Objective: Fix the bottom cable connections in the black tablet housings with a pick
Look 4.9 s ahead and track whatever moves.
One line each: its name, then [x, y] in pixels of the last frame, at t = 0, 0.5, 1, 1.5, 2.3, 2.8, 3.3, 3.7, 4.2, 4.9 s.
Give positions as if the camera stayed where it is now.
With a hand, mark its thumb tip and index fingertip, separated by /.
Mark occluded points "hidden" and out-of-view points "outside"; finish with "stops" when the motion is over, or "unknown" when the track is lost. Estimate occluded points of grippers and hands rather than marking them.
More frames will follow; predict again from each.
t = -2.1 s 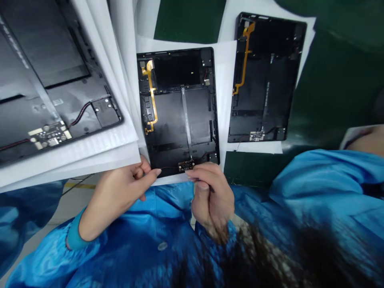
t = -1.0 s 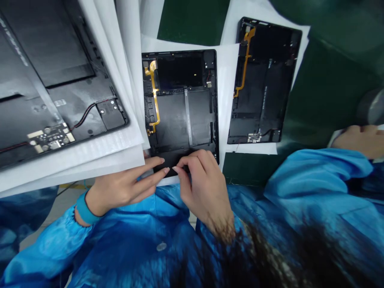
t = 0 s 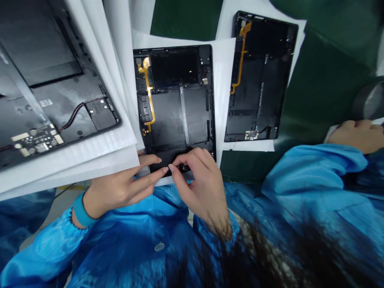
black plastic pick: hidden hidden hidden [178, 182] [202, 184] [208, 188] [194, 189] [182, 189] [184, 184] [184, 196]
left hand: [151, 187]/[158, 165] [159, 187]/[161, 164] [153, 188]/[152, 162] [157, 185]/[166, 168] [161, 185]/[169, 166] [159, 190]/[168, 171] [144, 191]/[143, 172] [137, 192]/[142, 172] [144, 189]/[151, 172] [147, 186]/[159, 171]
right hand: [175, 164]/[173, 168] [179, 168]/[176, 166] [182, 174]/[174, 166] [184, 174]/[170, 172] [194, 173]/[184, 162] [198, 179]/[187, 166] unknown

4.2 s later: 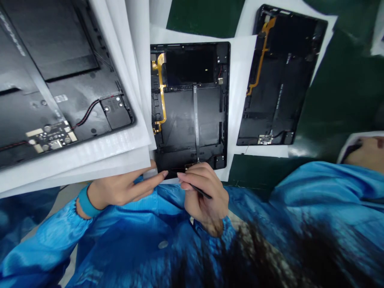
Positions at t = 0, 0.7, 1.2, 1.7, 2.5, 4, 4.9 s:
black plastic pick: [194, 187] [194, 199] [204, 196] [209, 193] [207, 188] [191, 192] [194, 195]
left hand: [150, 188]/[158, 172] [153, 186]/[166, 172] [162, 189]/[170, 164] [163, 188]/[171, 166] [159, 182]/[178, 169] [149, 174]/[163, 175] [148, 176]/[159, 176]
right hand: [183, 179]/[174, 176] [184, 188]/[177, 180] [193, 187]/[188, 179] [200, 186]/[193, 179] [198, 178]/[192, 172] [177, 188]/[171, 179] [180, 191]/[172, 182]

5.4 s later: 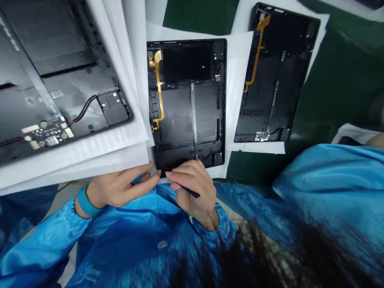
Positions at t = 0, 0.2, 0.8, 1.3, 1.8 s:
black plastic pick: [182, 186] [181, 184] [189, 181] [200, 177] [210, 177]
right hand: [171, 180]/[165, 176] [172, 177]/[163, 176] [176, 174]/[170, 173] [186, 171]/[179, 170] [195, 172]/[187, 168]

